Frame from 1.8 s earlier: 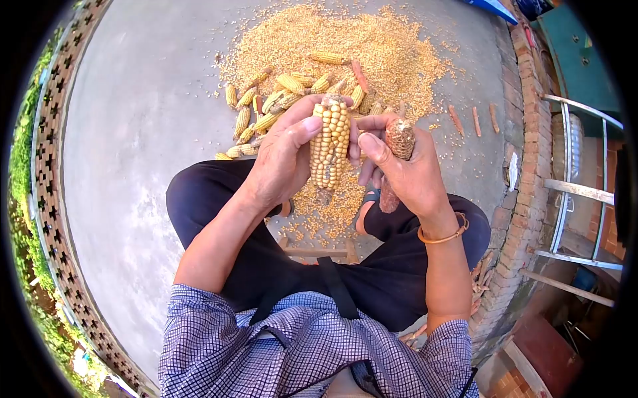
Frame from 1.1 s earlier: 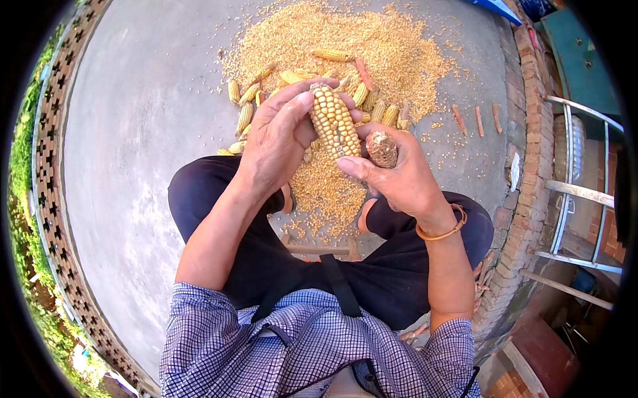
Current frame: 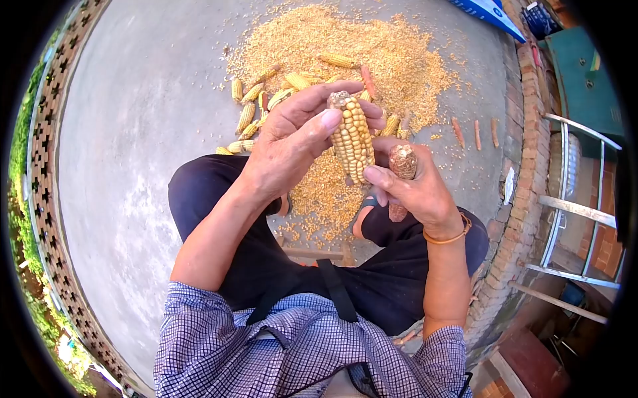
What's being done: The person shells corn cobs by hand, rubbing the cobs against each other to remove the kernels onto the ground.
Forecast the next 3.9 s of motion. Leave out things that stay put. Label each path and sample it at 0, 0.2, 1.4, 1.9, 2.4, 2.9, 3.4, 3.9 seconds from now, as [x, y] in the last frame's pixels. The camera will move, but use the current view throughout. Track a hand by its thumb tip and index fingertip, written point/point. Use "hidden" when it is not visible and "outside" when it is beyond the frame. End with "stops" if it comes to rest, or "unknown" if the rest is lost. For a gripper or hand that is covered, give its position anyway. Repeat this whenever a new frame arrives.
yellow corn ear with kernels: [352, 138] [345, 142] [340, 144] [330, 150] [335, 147] [335, 149] [353, 122] [379, 143]
bare reddish corn cob: [401, 177] [393, 179] [379, 187] [371, 188] [377, 191] [375, 191] [384, 176] [421, 170]
left hand: [332, 103]/[361, 86] [329, 96]/[362, 91] [331, 88]/[371, 87] [319, 86]/[360, 106] [296, 72]/[365, 89] [327, 97]/[369, 90] [357, 118]/[376, 113] [389, 166]/[384, 136]
right hand: [362, 171]/[360, 158] [354, 173]/[354, 171] [349, 176]/[341, 171] [335, 189]/[334, 171] [346, 181]/[332, 174] [347, 184]/[331, 171] [355, 157]/[350, 149] [383, 146]/[407, 113]

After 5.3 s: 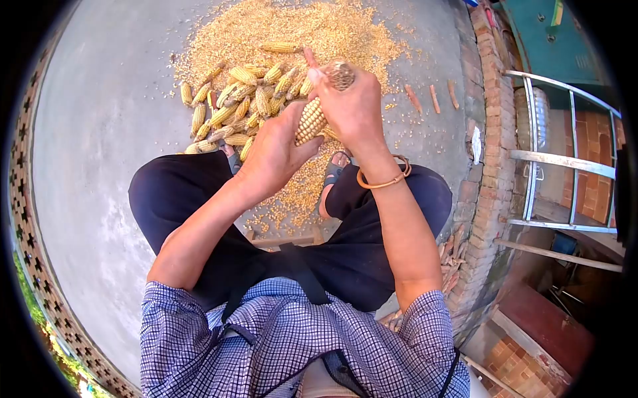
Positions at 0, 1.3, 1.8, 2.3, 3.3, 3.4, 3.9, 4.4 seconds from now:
yellow corn ear with kernels: [312, 119] [305, 126] [307, 116] [311, 105] [317, 107] [316, 109] [310, 108] [298, 127]
bare reddish corn cob: [340, 78] [325, 83] [299, 111] [360, 100] [355, 109] [357, 111] [349, 114] [322, 103]
left hand: [322, 141]/[310, 115] [313, 140]/[303, 118] [314, 134]/[307, 124] [322, 138]/[316, 113] [318, 126]/[330, 122] [315, 126]/[334, 125] [318, 130]/[317, 119] [316, 137]/[315, 112]
right hand: [312, 77]/[316, 78] [307, 86]/[319, 78] [275, 109]/[292, 95] [352, 47]/[342, 48] [337, 62]/[317, 73] [334, 66]/[319, 78] [340, 66]/[316, 78] [304, 104]/[314, 94]

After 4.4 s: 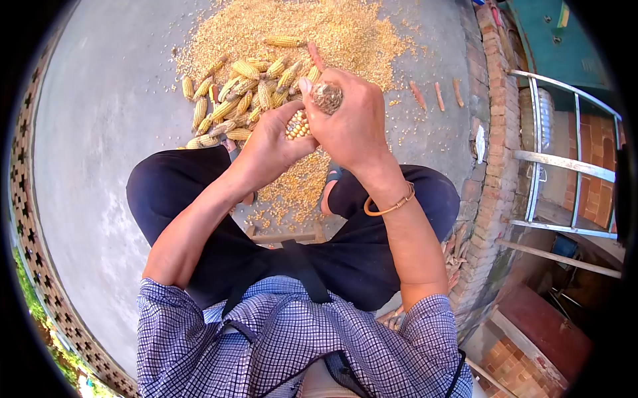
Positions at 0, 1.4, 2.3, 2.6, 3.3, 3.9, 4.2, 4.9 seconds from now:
yellow corn ear with kernels: [300, 122] [317, 118] [302, 118] [311, 120] [312, 119] [302, 96] [306, 93] [304, 136]
bare reddish corn cob: [326, 98] [366, 114] [327, 108] [348, 80] [344, 82] [344, 109] [351, 108] [315, 89]
left hand: [319, 133]/[318, 107] [314, 142]/[308, 116] [316, 131]/[302, 109] [317, 135]/[305, 112] [323, 136]/[312, 105] [313, 104]/[321, 99] [303, 95]/[316, 98] [309, 143]/[311, 121]
right hand: [307, 98]/[317, 89] [338, 76]/[335, 80] [299, 85]/[308, 80] [318, 69]/[323, 72] [312, 72]/[324, 64] [337, 61]/[323, 57] [342, 61]/[332, 54] [300, 89]/[320, 85]

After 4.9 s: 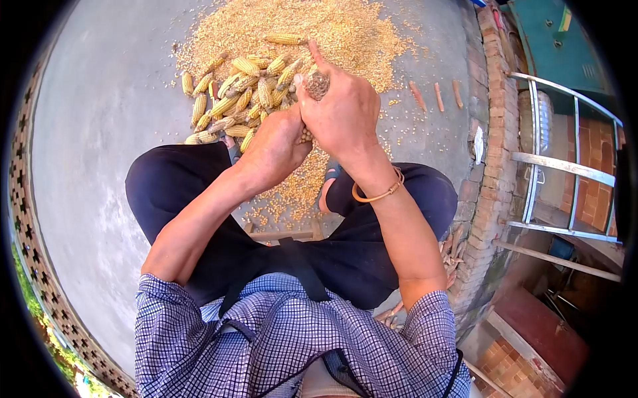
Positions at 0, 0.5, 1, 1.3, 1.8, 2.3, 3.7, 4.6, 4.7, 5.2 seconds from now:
yellow corn ear with kernels: [305, 132] [304, 99] [312, 118] [307, 85] [319, 114] [313, 107] [314, 120] [318, 82] [311, 82] [309, 95]
bare reddish corn cob: [317, 86] [355, 94] [342, 74] [368, 93] [370, 85] [340, 118] [340, 89] [349, 86] [352, 93] [350, 102]
left hand: [310, 140]/[312, 118] [318, 119]/[318, 101] [317, 135]/[315, 103] [312, 96]/[323, 101] [323, 102]/[336, 130] [323, 115]/[314, 107] [308, 89]/[322, 95] [297, 69]/[329, 88] [287, 73]/[325, 92] [287, 73]/[328, 96]
right hand: [302, 86]/[322, 82] [323, 64]/[321, 64] [313, 70]/[320, 74] [375, 41]/[348, 46] [326, 66]/[323, 73] [319, 72]/[316, 69] [313, 61]/[324, 61] [332, 39]/[329, 42] [348, 41]/[336, 42] [329, 57]/[321, 56]

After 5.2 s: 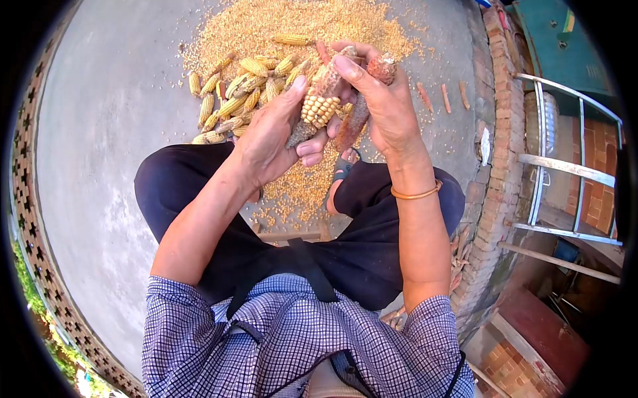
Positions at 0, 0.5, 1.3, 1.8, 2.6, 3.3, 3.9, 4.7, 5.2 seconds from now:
bare reddish corn cob: [363, 104] [356, 96] [363, 104] [339, 108] [383, 111] [367, 114] [347, 88] [349, 72] [337, 78]
left hand: [300, 75]/[340, 98] [304, 83]/[324, 104] [302, 84]/[345, 112] [301, 84]/[321, 111] [304, 81]/[341, 108] [299, 80]/[329, 100] [294, 83]/[321, 101] [323, 97]/[334, 114] [319, 99]/[331, 109]
right hand: [342, 59]/[334, 58] [317, 78]/[338, 50] [333, 65]/[329, 62] [297, 101]/[313, 71] [362, 66]/[351, 59] [331, 87]/[334, 61] [313, 77]/[331, 61] [319, 66]/[332, 65] [314, 74]/[329, 72]

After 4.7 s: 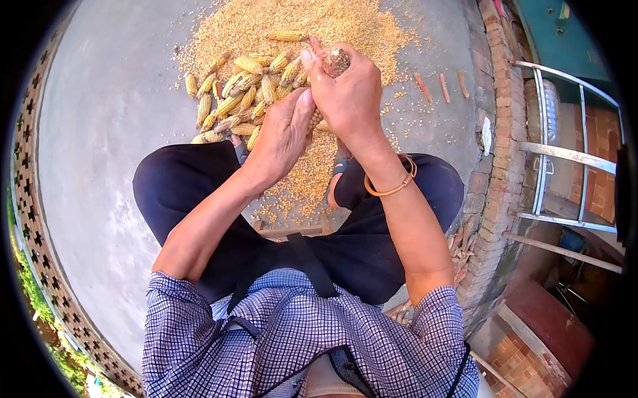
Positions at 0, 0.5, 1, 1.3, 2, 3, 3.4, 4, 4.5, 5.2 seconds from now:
yellow corn ear with kernels: hidden hidden [307, 90] [302, 92] [291, 97] [320, 101] [301, 99] [320, 108] [313, 101] [303, 91]
bare reddish corn cob: [336, 63] [325, 70] [356, 102] [349, 101] [340, 89] [352, 99] [341, 98] [336, 94] [341, 93] [351, 100]
left hand: [309, 89]/[323, 106] [307, 91]/[321, 102] [288, 73]/[322, 90] [285, 69]/[327, 90] [277, 72]/[303, 93] [305, 82]/[332, 86] [287, 74]/[315, 85] [316, 90]/[322, 75] [319, 94]/[327, 79] [283, 73]/[320, 77]
right hand: [304, 59]/[319, 58] [302, 67]/[317, 64] [333, 52]/[327, 48] [322, 57]/[315, 50] [289, 84]/[304, 60] [337, 44]/[323, 40] [309, 62]/[320, 37] [312, 42]/[323, 36] [314, 45]/[325, 47] [321, 56]/[322, 42]

